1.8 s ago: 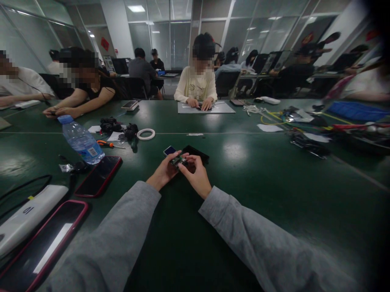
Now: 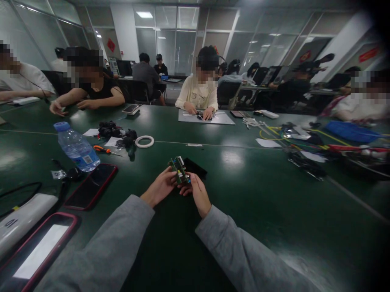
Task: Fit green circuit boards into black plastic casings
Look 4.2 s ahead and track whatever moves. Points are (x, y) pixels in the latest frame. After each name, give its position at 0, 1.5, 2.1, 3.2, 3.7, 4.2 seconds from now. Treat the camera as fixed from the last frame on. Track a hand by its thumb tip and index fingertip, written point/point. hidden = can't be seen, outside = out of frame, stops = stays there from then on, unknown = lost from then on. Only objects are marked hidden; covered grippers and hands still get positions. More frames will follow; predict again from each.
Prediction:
green circuit board: (180, 172) (185, 176) (197, 159) hidden hidden hidden
left hand: (178, 173)/(179, 166) (189, 181)/(186, 172) (164, 157)/(171, 159) stops
right hand: (192, 174)/(184, 174) (182, 186)/(187, 177) (193, 164)/(200, 160) unknown

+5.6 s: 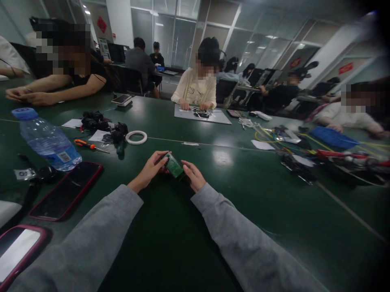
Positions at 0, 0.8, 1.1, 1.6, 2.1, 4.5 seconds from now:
black plastic casing: (179, 170) (188, 169) (185, 171) (183, 170) (187, 167) hidden
left hand: (169, 159)/(170, 154) (176, 160)/(182, 162) (178, 162)/(184, 163) (174, 159)/(177, 160) (169, 157)/(176, 160) (161, 155)/(177, 161)
right hand: (185, 166)/(181, 162) (188, 165)/(191, 160) (184, 168)/(188, 162) (184, 168)/(188, 161) (193, 163)/(192, 155) (164, 187)/(163, 171)

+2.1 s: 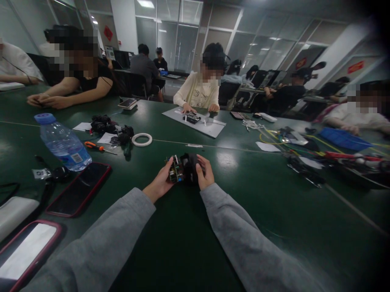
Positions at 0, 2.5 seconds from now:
left hand: (174, 158)/(181, 161) (166, 156)/(181, 161)
right hand: (197, 164)/(196, 156) (170, 187)/(168, 171)

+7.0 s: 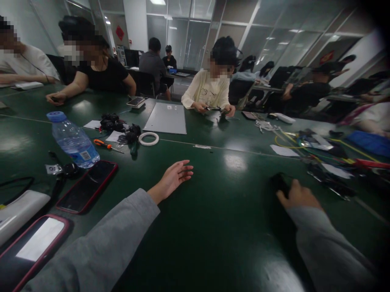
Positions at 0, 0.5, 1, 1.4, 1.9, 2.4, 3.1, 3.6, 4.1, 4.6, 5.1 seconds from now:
green circuit board: (283, 182) (193, 177) stops
black plastic casing: (280, 184) (195, 181) (196, 179) stops
left hand: (183, 164)/(188, 162) (192, 173)/(193, 164) (190, 172)/(187, 160) (191, 174)/(190, 162) (190, 172)/(191, 165) (190, 172)/(191, 163) (190, 172)/(191, 163) (191, 173)/(189, 162) (192, 178)/(190, 161) (193, 180)/(191, 161) (189, 178)/(191, 162)
right hand: (273, 187)/(286, 183) (190, 186)/(199, 167) (196, 185)/(200, 173) (199, 185)/(200, 171) (196, 184)/(200, 169) stops

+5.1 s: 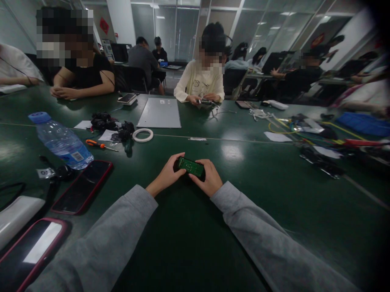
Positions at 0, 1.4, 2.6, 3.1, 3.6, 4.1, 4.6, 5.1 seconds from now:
left hand: (185, 170)/(186, 154) (186, 171)/(186, 155) (184, 162)/(186, 155) stops

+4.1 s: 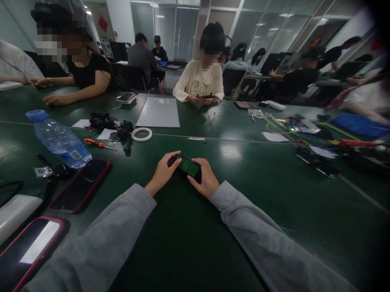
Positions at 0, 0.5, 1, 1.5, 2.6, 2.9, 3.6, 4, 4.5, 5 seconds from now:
green circuit board: (188, 166) (189, 167) (189, 167) (186, 171) (183, 168) (182, 167) (181, 167) (181, 163) (181, 163) (171, 154)
black plastic casing: (190, 167) (191, 167) (191, 166) (191, 167) (191, 167) (191, 167) (194, 166) (196, 164) (196, 164) (198, 160)
left hand: (180, 160)/(180, 152) (180, 160)/(181, 152) (181, 160)/(182, 152) (178, 161)/(183, 155) (176, 164)/(175, 163) (176, 163)/(176, 162) (174, 161)/(175, 161) (183, 174)/(175, 147) (184, 178)/(178, 147) (175, 161)/(165, 144)
right hand: (190, 177)/(193, 161) (190, 177)/(193, 161) (189, 177)/(192, 161) (188, 178)/(189, 163) (188, 180)/(190, 159) (188, 180)/(188, 159) (187, 179)/(193, 158) (189, 174)/(196, 156) (189, 175)/(196, 157) (198, 166)/(201, 155)

